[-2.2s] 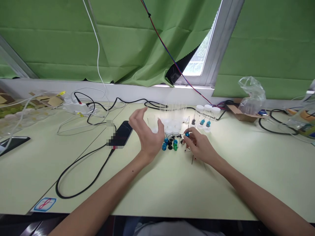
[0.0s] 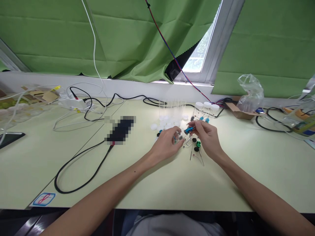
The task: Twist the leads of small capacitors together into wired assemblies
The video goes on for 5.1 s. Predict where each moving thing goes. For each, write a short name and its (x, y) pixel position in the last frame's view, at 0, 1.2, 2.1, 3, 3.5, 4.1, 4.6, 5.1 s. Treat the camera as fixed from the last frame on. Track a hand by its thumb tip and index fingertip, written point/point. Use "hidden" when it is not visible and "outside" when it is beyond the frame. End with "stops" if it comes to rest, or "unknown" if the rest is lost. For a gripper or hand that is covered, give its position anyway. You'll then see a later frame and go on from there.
blue capacitor with long leads: (188, 130) (184, 134) (179, 138) (178, 139) stops
right hand: (196, 121)/(189, 125) (190, 126)/(190, 124) (190, 126)/(190, 127) (190, 129)/(187, 129) (190, 130)/(187, 129) (189, 129)/(189, 128) (189, 129)/(190, 129) (189, 131)/(189, 129)

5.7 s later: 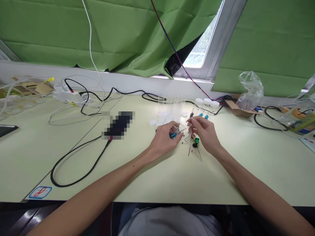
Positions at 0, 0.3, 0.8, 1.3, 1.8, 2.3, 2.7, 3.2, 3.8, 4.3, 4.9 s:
clear tube with white base: (174, 134) (175, 134) (175, 134) (175, 134) (175, 135) (176, 135) (177, 136) (177, 136) (179, 137) (180, 137) (174, 134)
left hand: (183, 134)/(181, 129) (182, 134)/(181, 130) (181, 135)/(180, 131) (181, 135)/(180, 132) (181, 135)/(180, 133) (181, 136)/(182, 132) (181, 136)/(182, 131) (181, 137)/(183, 132) (181, 140)/(185, 133) (183, 139)/(186, 133) (186, 130)/(182, 125)
right hand: (192, 119)/(188, 123) (191, 119)/(187, 125) (190, 121)/(185, 125) (189, 121)/(184, 125) (188, 122)/(183, 125) (187, 123)/(182, 125) (186, 126)/(182, 127) (185, 127)/(183, 128) (184, 132)/(183, 128) (185, 132)/(184, 128) (192, 124)/(193, 126)

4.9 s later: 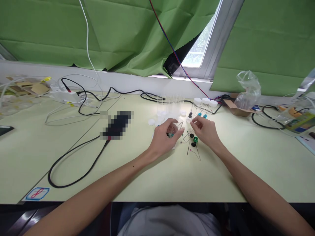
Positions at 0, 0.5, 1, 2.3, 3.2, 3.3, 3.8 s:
blue capacitor with long leads: (171, 135) hidden hidden (177, 140) stops
left hand: (184, 129)/(180, 125) (185, 130)/(181, 124) (186, 132)/(183, 125) (161, 125)/(161, 127) (152, 135)/(156, 130) (152, 135)/(157, 130) (152, 132)/(156, 129)
right hand: (191, 123)/(192, 126) (191, 124)/(190, 126) (193, 120)/(192, 120) (177, 137)/(176, 124) (175, 142)/(174, 126) (176, 142)/(174, 126) (182, 141)/(177, 130)

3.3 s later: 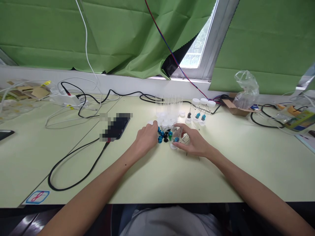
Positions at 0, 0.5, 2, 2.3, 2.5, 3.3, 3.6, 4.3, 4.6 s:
blue capacitor with long leads: (176, 140) (176, 140) (176, 140) (176, 140) hidden hidden hidden (167, 150) (168, 149)
clear tube with white base: (176, 138) (176, 138) (176, 138) (176, 138) (175, 138) (164, 147) (165, 147) (168, 147) (168, 147)
small dark capacitor with leads: hidden hidden (181, 142) (181, 140) (181, 134) (182, 134) (180, 133) (178, 135) (177, 135)
white plastic cap: hidden hidden (162, 124) (170, 125) hidden hidden hidden hidden hidden
left hand: (151, 136)/(156, 131) (151, 133)/(155, 130) (164, 117)/(166, 125) (180, 125)/(176, 126) (185, 139)/(181, 131) (178, 138)/(167, 139) (179, 141)/(168, 140) (181, 139)/(171, 139) (182, 139)/(171, 139)
right hand: (175, 143)/(173, 127) (181, 142)/(176, 131) (184, 134)/(184, 138) (185, 130)/(185, 134) (185, 126)/(185, 128) (189, 122)/(185, 121) (189, 122)/(187, 120) (184, 127)/(181, 128) (186, 126)/(182, 128)

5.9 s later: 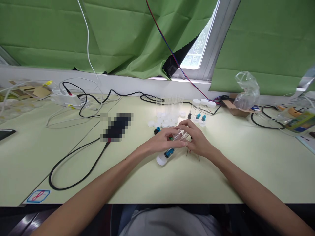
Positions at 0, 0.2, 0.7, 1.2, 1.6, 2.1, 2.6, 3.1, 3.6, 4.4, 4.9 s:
blue capacitor with long leads: (169, 152) (170, 154) (175, 151) (174, 141) hidden hidden hidden hidden hidden hidden hidden
clear tube with white base: (170, 150) (170, 151) (175, 150) (174, 140) (175, 133) (177, 136) (178, 138) stops
white plastic cap: hidden hidden hidden (189, 120) (188, 124) (188, 128) (189, 132) stops
left hand: (188, 143)/(176, 146) (189, 145)/(175, 146) (189, 139)/(181, 143) (183, 128)/(179, 134) (186, 134)/(180, 133) (186, 139)/(181, 137) (185, 141)/(180, 139) (184, 143)/(181, 142) (184, 143)/(181, 142) (184, 145)/(180, 144) (185, 143)/(183, 142)
right hand: (180, 138)/(173, 130) (179, 139)/(172, 131) (182, 134)/(177, 128) (187, 124)/(188, 117) (188, 123)/(183, 123) (184, 127)/(183, 133) (182, 129)/(185, 136) (182, 130)/(187, 138) (182, 128)/(184, 138) (180, 131)/(184, 141) (181, 129)/(186, 138)

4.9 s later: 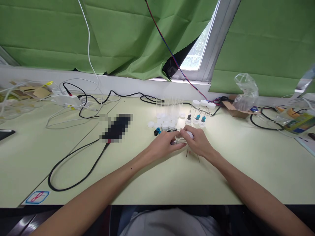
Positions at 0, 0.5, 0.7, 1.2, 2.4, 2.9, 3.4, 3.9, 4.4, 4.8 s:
clear tube with white base: (178, 140) (178, 141) (178, 141) (179, 143) (177, 143) (173, 151) (172, 154) (173, 153) (173, 152) (175, 150)
white plastic cap: (190, 135) (190, 136) (191, 136) (190, 137) (191, 139) stops
left hand: (184, 144)/(183, 143) (185, 144)/(180, 145) (184, 145)/(181, 145) (185, 146)/(181, 147) (187, 147)/(184, 150) (189, 150)/(188, 153) (191, 149)/(190, 154) (193, 146)/(189, 153) stops
right hand: (181, 130)/(186, 139) (181, 132)/(186, 139) (181, 132)/(186, 141) (183, 133)/(183, 142) (183, 135)/(187, 145) (184, 136)/(192, 144) (186, 138)/(191, 146) (191, 132)/(188, 143) (190, 131)/(188, 142) (189, 130)/(188, 142)

